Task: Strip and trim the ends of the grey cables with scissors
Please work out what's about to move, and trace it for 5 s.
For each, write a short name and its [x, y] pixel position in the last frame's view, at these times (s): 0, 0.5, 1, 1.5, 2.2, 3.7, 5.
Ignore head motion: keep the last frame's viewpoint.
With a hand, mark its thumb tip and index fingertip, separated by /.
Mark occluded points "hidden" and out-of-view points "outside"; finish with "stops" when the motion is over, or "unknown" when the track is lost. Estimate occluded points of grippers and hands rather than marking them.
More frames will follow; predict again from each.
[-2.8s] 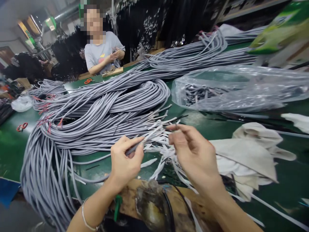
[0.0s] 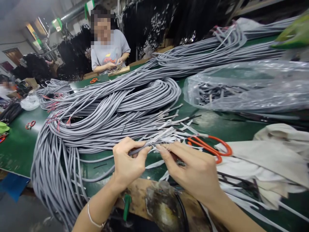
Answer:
grey cable with stripped end: [138, 150] [147, 149] [143, 143] [146, 148] [134, 143] [134, 139] [143, 142]
left hand: [149, 145]/[150, 146] [148, 148]/[153, 148] [144, 139]/[151, 148] [153, 146]/[156, 145] [145, 137]/[145, 142] [138, 140]/[146, 147] [151, 140]/[146, 156]
right hand: [159, 146]/[159, 154] [159, 149]/[159, 162] [161, 143]/[161, 151] [161, 143]/[159, 154] [156, 147]/[155, 153] unknown

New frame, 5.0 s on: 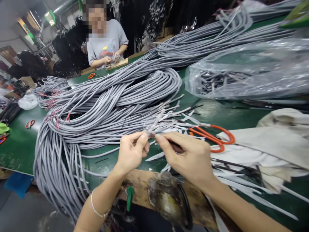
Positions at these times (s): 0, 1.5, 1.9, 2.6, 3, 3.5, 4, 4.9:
grey cable with stripped end: [144, 135] [135, 130] [148, 137] [148, 135] [146, 140] [154, 141] [149, 144] [151, 141]
thin black sleeve tube: hidden hidden [172, 134] [174, 131] [180, 132] [187, 132] [175, 131] hidden
left hand: [153, 131]/[148, 148] [139, 129]/[148, 134] [157, 137]/[154, 136] [166, 134]/[155, 140] [168, 140]/[168, 139] [169, 138]/[158, 153] [177, 152]/[162, 146] [163, 142]/[165, 140]
right hand: [157, 135]/[158, 146] [146, 168]/[161, 178] [153, 134]/[154, 134] [157, 131]/[162, 127] [179, 123]/[179, 121] [166, 129]/[171, 140] [159, 133]/[158, 122] [187, 114]/[171, 123]

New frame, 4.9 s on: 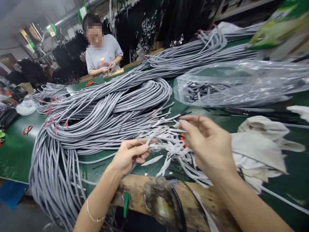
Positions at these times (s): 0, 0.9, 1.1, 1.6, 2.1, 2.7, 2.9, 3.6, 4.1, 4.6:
grey cable with stripped end: [145, 146] [140, 153] [139, 150] [137, 140] [139, 144] [141, 143] [144, 145] [139, 146] [132, 149] [133, 145]
left hand: [154, 147]/[157, 145] [142, 133]/[135, 145] [143, 141]/[131, 141] [147, 141]/[147, 139] [145, 143]/[150, 143] [146, 144]/[149, 142] [149, 146]/[152, 144] [145, 141]/[150, 143] [123, 127]/[126, 137] [118, 130]/[124, 137]
right hand: [175, 121]/[163, 129] [149, 137]/[155, 143] [155, 132]/[161, 139] [155, 140]/[153, 142] [153, 141]/[151, 145] [153, 142]/[150, 141] [152, 141]/[150, 147] [145, 154]/[148, 158] [146, 150]/[151, 139] [145, 144]/[147, 150]

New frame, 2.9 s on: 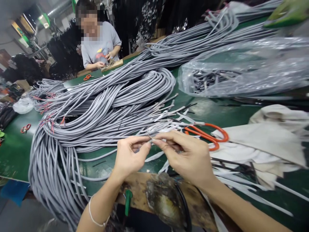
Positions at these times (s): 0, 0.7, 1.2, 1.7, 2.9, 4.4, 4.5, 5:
grey cable with stripped end: [145, 141] [139, 143] [133, 146] [133, 141] [138, 144] [136, 143] [136, 142] [139, 148]
thin black sleeve tube: hidden hidden hidden hidden hidden [189, 144] [189, 144] [169, 138]
left hand: [150, 143]/[154, 140] [146, 138]/[151, 139] [122, 123]/[125, 133] [117, 126]/[123, 134] [153, 137]/[153, 144] [157, 134]/[152, 145] [152, 132]/[149, 147] [134, 124]/[137, 140]
right hand: [153, 138]/[152, 144] [146, 152]/[150, 156] [147, 147]/[152, 135] [146, 141]/[148, 147] unknown

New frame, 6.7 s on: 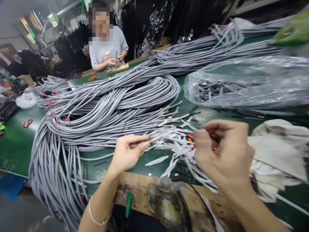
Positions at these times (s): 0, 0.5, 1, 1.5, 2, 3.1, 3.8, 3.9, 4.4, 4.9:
grey cable with stripped end: [140, 142] [143, 142] [143, 144] [143, 145] [146, 145] [144, 138] [146, 147] [146, 147] [145, 145] [145, 142]
left hand: [155, 142]/[154, 141] [151, 144]/[156, 140] [152, 146]/[157, 141] [152, 146]/[158, 143] [162, 148]/[159, 146] [149, 134]/[146, 137] [157, 145]/[155, 140] [158, 146]/[156, 138] [156, 142]/[160, 136] [157, 138]/[160, 137]
right hand: [187, 128]/[196, 129] [165, 138]/[168, 143] [164, 138]/[168, 145] [164, 139]/[166, 146] [157, 140]/[162, 146] [145, 150]/[144, 141] [156, 142]/[158, 143] [158, 141]/[159, 143] [160, 141]/[163, 142] [162, 137]/[172, 145]

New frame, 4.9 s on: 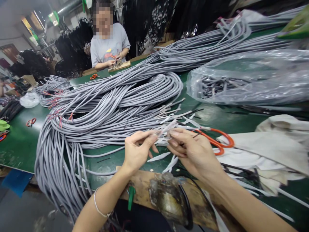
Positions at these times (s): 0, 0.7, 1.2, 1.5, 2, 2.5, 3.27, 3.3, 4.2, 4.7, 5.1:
grey cable with stripped end: [147, 139] [154, 139] [148, 150] [149, 149] [145, 147] [155, 134] [144, 143] [144, 143] [127, 139] [147, 140] [148, 144]
thin black sleeve tube: [196, 136] [195, 139] [191, 139] [188, 139] [190, 137] [200, 143] [198, 143] [197, 144] outside hidden hidden
left hand: [159, 134]/[163, 133] [157, 134]/[154, 139] [152, 127]/[149, 134] [144, 126]/[141, 132] [117, 122]/[118, 124] [165, 130]/[164, 137] [152, 126]/[144, 135] [150, 125]/[142, 135] [136, 122]/[131, 123] [150, 127]/[149, 126] [112, 117]/[113, 119]
right hand: [164, 133]/[174, 141] [162, 136]/[165, 136] [156, 137]/[160, 138] [164, 133]/[164, 136] [167, 131]/[166, 135] [169, 134]/[166, 136] [166, 136]/[163, 137] [166, 136]/[162, 138] [213, 118]/[218, 126] [152, 139]/[150, 138] [156, 137]/[154, 142]

